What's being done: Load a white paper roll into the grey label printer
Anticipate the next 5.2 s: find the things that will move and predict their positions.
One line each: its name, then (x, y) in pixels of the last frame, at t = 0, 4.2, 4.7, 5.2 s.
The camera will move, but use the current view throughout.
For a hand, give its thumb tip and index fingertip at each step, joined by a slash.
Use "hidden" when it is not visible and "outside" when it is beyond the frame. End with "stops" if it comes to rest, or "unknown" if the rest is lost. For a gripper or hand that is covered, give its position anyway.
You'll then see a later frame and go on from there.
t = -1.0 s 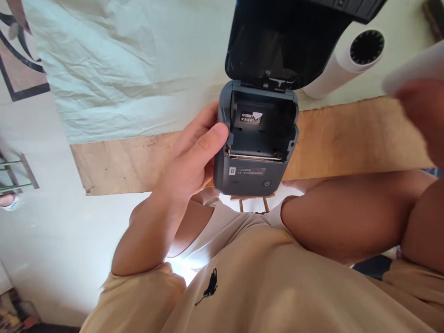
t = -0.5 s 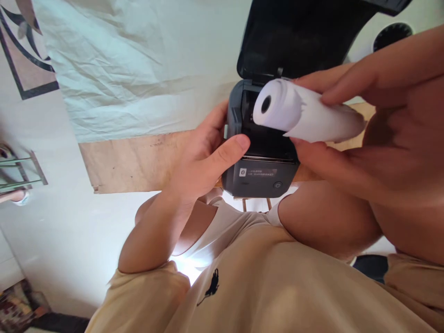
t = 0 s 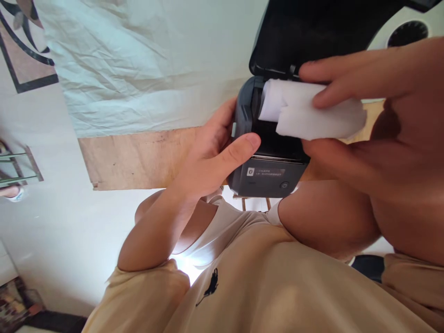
grey label printer: (271, 143) (271, 134) stops
left hand: (250, 97)/(257, 53) (245, 89)/(265, 78) (213, 107)/(265, 108) (243, 100)/(268, 110)

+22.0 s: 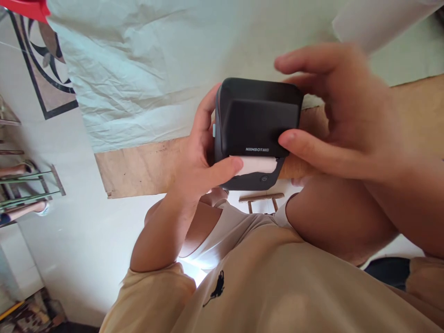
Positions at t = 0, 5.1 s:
white paper roll: (257, 165) (279, 118)
left hand: (247, 159)/(234, 91) (230, 130)/(243, 104)
right hand: (287, 136)/(276, 75) (278, 133)/(269, 104)

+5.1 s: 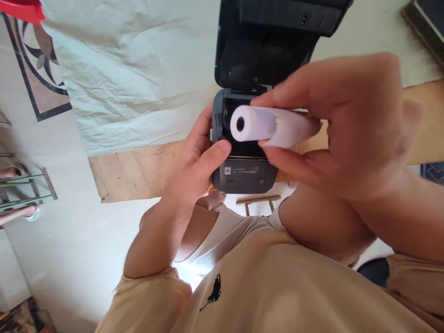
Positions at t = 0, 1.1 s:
white paper roll: (271, 126) (253, 168)
left hand: (223, 137)/(236, 111) (238, 165)/(230, 104)
right hand: (270, 140)/(260, 112) (314, 141)/(301, 136)

